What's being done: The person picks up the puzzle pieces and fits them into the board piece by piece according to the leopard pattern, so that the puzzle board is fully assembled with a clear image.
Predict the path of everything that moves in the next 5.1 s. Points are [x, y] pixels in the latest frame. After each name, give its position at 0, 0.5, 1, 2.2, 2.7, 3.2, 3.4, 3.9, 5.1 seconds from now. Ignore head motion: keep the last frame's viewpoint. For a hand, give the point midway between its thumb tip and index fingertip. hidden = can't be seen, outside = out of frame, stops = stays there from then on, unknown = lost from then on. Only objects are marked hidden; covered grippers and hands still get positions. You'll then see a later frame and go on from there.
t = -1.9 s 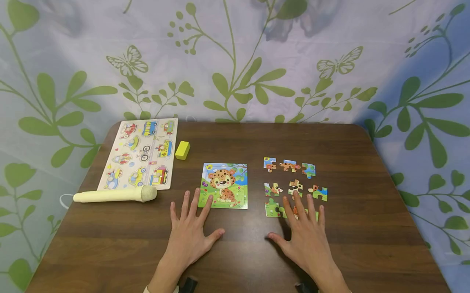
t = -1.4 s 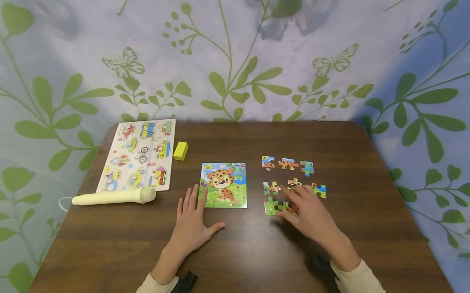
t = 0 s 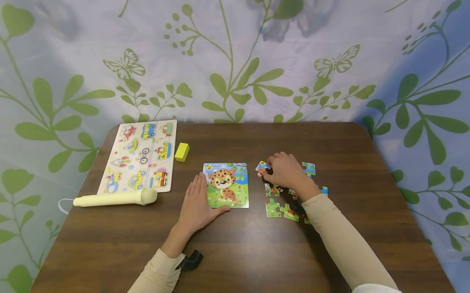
blue sky puzzle piece with yellow sun: [262, 168] [251, 168] [210, 170] stops
leopard forehead puzzle piece: [290, 165] [290, 165] [290, 165] [288, 164] [290, 166] [289, 166] [289, 166] [290, 165] [264, 166]
right hand: [269, 171] [257, 170] [220, 175] [288, 163] [298, 168] [297, 169] [299, 170] [298, 168] [274, 170]

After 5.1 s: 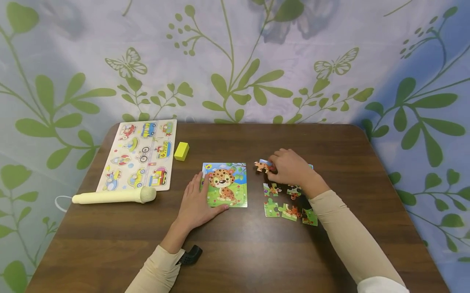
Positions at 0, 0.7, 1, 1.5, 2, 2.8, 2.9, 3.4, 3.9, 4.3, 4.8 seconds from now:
leopard forehead puzzle piece: [264, 166] [226, 171] stops
blue and green corner puzzle piece: [311, 167] [311, 167] [311, 167] [311, 167] [311, 167] [311, 167] [311, 167] [311, 167] [307, 170] [272, 166] [240, 170]
right hand: [273, 170] [235, 176] [234, 177] [232, 173] [225, 171] [232, 171] [246, 167] [315, 171] [314, 173] [279, 170] [243, 174]

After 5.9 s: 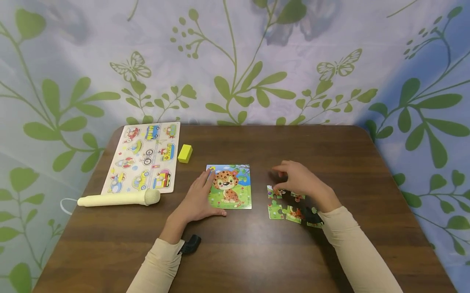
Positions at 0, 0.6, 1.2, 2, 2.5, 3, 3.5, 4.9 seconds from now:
green puzzle piece with leopard cheek: [274, 192] [275, 191] [230, 186] [215, 185] stops
leopard face puzzle piece: [297, 196] [297, 196] [297, 196] [297, 196] [297, 196] [298, 191] [294, 191] [255, 188]
right hand: [273, 181] [281, 196] [240, 190] [220, 188] [236, 186] [305, 195] [304, 196] [261, 190]

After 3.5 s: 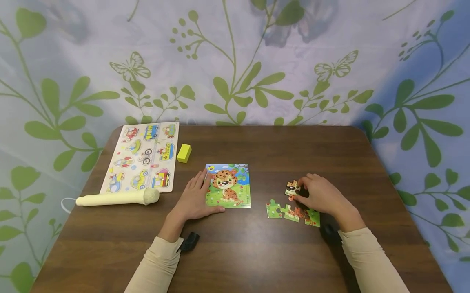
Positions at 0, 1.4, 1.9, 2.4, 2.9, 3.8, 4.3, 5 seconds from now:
leopard face puzzle piece: [292, 190] [253, 187] [227, 185] stops
right hand: [301, 195] [259, 189] [232, 186] [232, 186] [226, 186] [324, 193] [326, 198] [325, 199]

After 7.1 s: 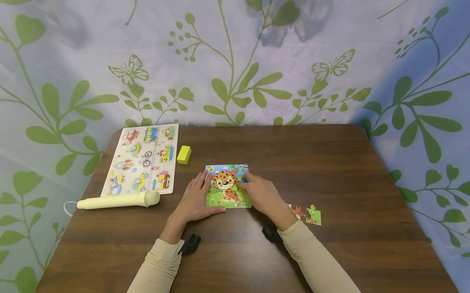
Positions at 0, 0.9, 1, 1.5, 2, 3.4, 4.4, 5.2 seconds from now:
green grass corner puzzle piece: hidden hidden hidden [275, 210] [274, 209] [211, 197] stops
right hand: [241, 188] [242, 190] [244, 190] [278, 212] [275, 212] [215, 198] [258, 203] [300, 219]

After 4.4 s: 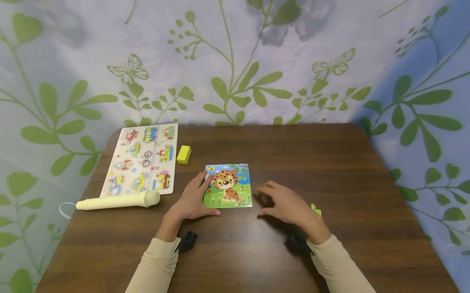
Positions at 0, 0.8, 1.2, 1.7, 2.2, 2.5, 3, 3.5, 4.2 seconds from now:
leopard paws puzzle piece: hidden [294, 213] [265, 205] [229, 197] stops
green corner puzzle piece with leopard tail: [316, 211] [316, 211] [316, 211] [316, 211] [316, 211] [316, 211] [314, 215] [308, 211] [243, 198]
right hand: [259, 203] [300, 219] [272, 210] [236, 202] [233, 201] [236, 202] [307, 214] [311, 214] [248, 199]

